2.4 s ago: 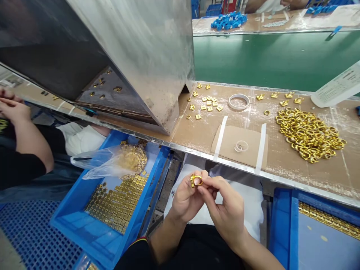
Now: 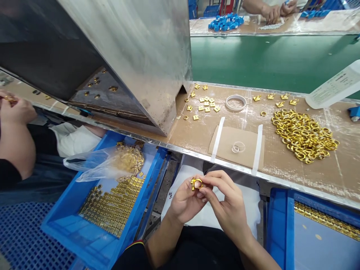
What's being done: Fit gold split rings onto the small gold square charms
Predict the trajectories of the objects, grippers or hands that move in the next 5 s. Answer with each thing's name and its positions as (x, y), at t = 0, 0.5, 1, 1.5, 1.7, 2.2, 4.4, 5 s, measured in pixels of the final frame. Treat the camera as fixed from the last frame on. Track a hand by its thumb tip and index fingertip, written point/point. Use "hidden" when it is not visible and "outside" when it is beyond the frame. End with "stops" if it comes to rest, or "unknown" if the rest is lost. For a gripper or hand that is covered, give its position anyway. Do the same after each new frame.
gold ring with square charm: (196, 184) (194, 183) (193, 188) (194, 183) (194, 182) (197, 180) (191, 177) (193, 174)
left hand: (200, 184)/(197, 191) (190, 178)/(197, 189) (190, 186)/(192, 195) (190, 176)/(194, 191) (190, 174)/(195, 187) (192, 173)/(197, 184) (185, 175)/(192, 181) (190, 168)/(194, 177)
right hand: (203, 185)/(199, 180) (201, 184)/(196, 182) (200, 185)/(195, 185) (202, 184)/(199, 187) (202, 184)/(198, 186) (204, 181)/(200, 181) (193, 182)/(195, 179) (199, 176)/(196, 177)

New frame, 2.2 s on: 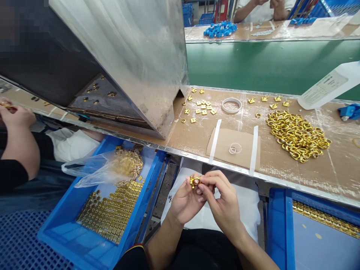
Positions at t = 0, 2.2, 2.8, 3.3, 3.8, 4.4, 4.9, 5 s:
gold ring with square charm: (195, 181) (189, 179) (191, 176) (184, 175) (177, 183) (176, 178) (179, 184) (180, 186)
left hand: (190, 175)/(195, 185) (183, 177)/(191, 183) (188, 170)/(192, 179) (180, 170)/(187, 178) (172, 183)/(181, 185) (171, 177)/(179, 178) (174, 182)/(182, 181) (173, 183)/(183, 183)
right hand: (202, 183)/(198, 183) (191, 183)/(194, 181) (197, 178)/(194, 179) (190, 176)/(188, 175) (184, 178)/(178, 178) (183, 180)/(177, 180) unknown

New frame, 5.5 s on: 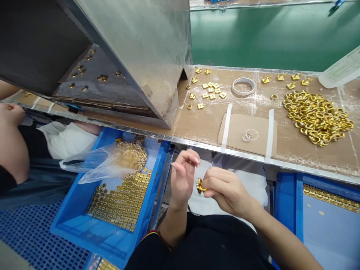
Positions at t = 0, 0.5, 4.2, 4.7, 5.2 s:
gold ring with square charm: (200, 186) (198, 194) hidden hidden (228, 208)
left hand: (175, 163)/(199, 167) (173, 156)/(210, 163) (223, 148)/(233, 180) (240, 153)/(248, 189) (247, 181)/(258, 205)
right hand: (204, 192)/(203, 196) (200, 197)/(203, 206) unknown

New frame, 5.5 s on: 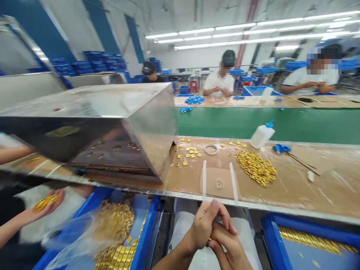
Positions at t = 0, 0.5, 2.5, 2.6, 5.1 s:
gold ring with square charm: (210, 240) (233, 227) hidden hidden (161, 220)
blue tray with a narrow strip of gold pieces: (315, 251) (315, 251) hidden hidden outside
left hand: (213, 197)/(225, 230) (231, 187)/(231, 204) outside/(301, 255) outside/(292, 257) unknown
right hand: (210, 242)/(204, 248) (236, 238)/(225, 237) unknown

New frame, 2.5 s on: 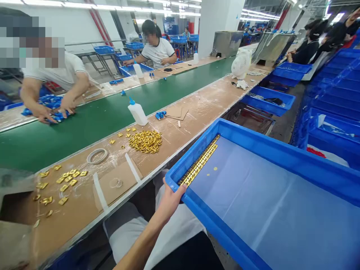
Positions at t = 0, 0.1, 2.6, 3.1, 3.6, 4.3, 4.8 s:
blue tray with a narrow strip of gold pieces: (273, 201) (264, 200) outside outside outside hidden hidden
left hand: (185, 184)/(176, 179) (178, 192)/(170, 187) unknown

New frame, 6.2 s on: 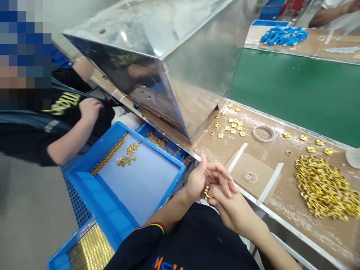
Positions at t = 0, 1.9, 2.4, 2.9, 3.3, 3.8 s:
gold ring with square charm: (208, 193) (197, 185) (196, 189) (202, 191) (197, 195) hidden
left hand: (204, 152)/(229, 180) (138, 194)/(149, 184) unknown
right hand: (212, 197)/(213, 206) (197, 192)/(199, 202) (196, 193)/(200, 204) (207, 198)/(206, 209) (201, 199)/(202, 210) (198, 198)/(198, 210)

